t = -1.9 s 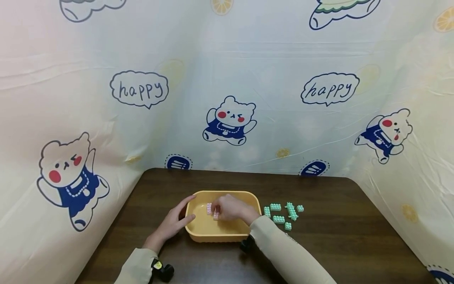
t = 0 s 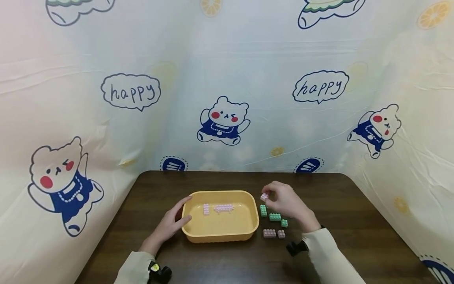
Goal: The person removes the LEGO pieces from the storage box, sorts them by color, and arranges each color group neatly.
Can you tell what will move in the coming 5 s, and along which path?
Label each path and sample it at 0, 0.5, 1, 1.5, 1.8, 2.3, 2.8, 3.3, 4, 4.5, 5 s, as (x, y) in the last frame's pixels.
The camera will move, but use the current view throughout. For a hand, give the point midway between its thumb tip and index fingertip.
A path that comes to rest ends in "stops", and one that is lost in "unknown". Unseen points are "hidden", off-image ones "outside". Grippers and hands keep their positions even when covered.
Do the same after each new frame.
small pink square brick: (264, 197) (283, 207) (292, 218) (295, 226) (295, 227) (293, 230) stops
right hand: (257, 198) (277, 209) (286, 220) (289, 227) (288, 229) (287, 231) (287, 232) (287, 231) (256, 203) (218, 195) (196, 200)

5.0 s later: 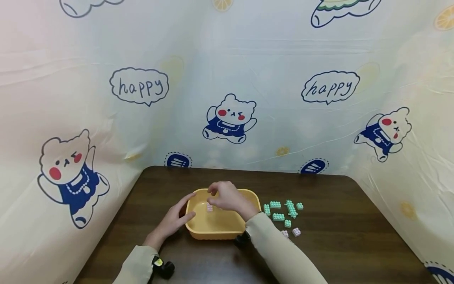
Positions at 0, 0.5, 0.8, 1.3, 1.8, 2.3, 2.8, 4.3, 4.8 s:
small pink square brick: (210, 209) (210, 209) (210, 210) (209, 210) (208, 210) (207, 207) (215, 203) (275, 200) (293, 207)
right hand: (201, 198) (200, 204) (201, 206) (202, 210) (201, 211) (200, 207) (210, 204) (267, 201) (287, 207)

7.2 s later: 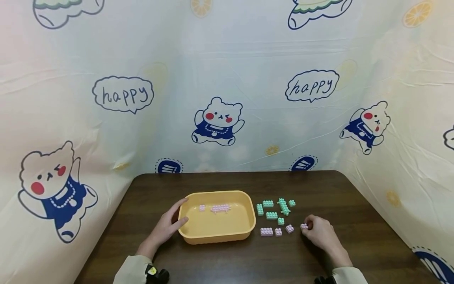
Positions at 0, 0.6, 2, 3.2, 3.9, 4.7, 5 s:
right hand: (298, 228) (282, 208) (191, 201) (187, 208) (191, 211) stops

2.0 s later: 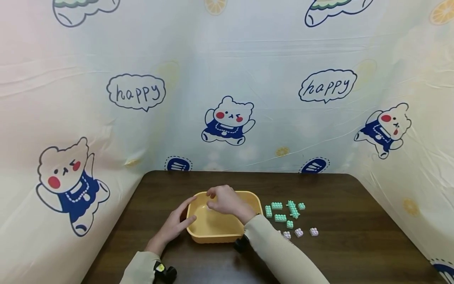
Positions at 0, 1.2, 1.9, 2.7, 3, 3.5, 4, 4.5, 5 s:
small pink square brick: hidden (205, 206) (206, 206) (205, 208) (206, 208) (212, 205) (224, 201) (244, 200) (261, 206)
right hand: (200, 200) (196, 206) (199, 209) (199, 210) (199, 210) (205, 207) (215, 203) (235, 203) (253, 207)

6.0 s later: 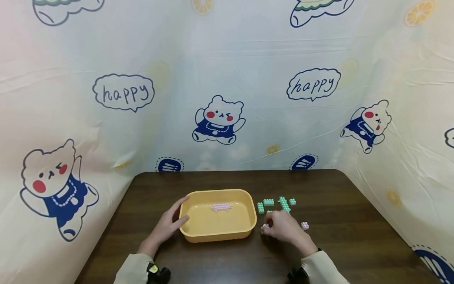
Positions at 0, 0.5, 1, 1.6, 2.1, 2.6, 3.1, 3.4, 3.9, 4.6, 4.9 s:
small pink square brick: (266, 226) (268, 228) (271, 239) (272, 242) stops
right hand: (258, 229) (259, 230) (265, 241) (264, 245) (265, 246) (264, 247) (260, 225) (245, 209) (226, 202) (217, 203) (216, 203)

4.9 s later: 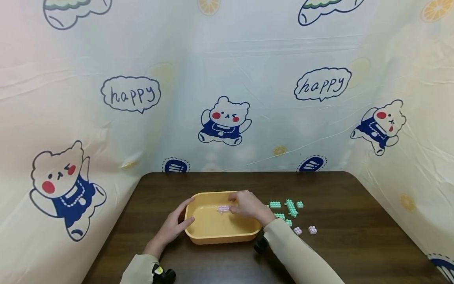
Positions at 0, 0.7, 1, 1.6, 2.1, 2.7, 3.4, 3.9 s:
long pink brick with axle pegs: (226, 209) (227, 209) (226, 209) (228, 205) (250, 207) (288, 224) (303, 240) (303, 244)
right hand: (222, 205) (222, 208) (222, 210) (224, 205) (246, 208) (283, 225) (299, 241) (300, 246)

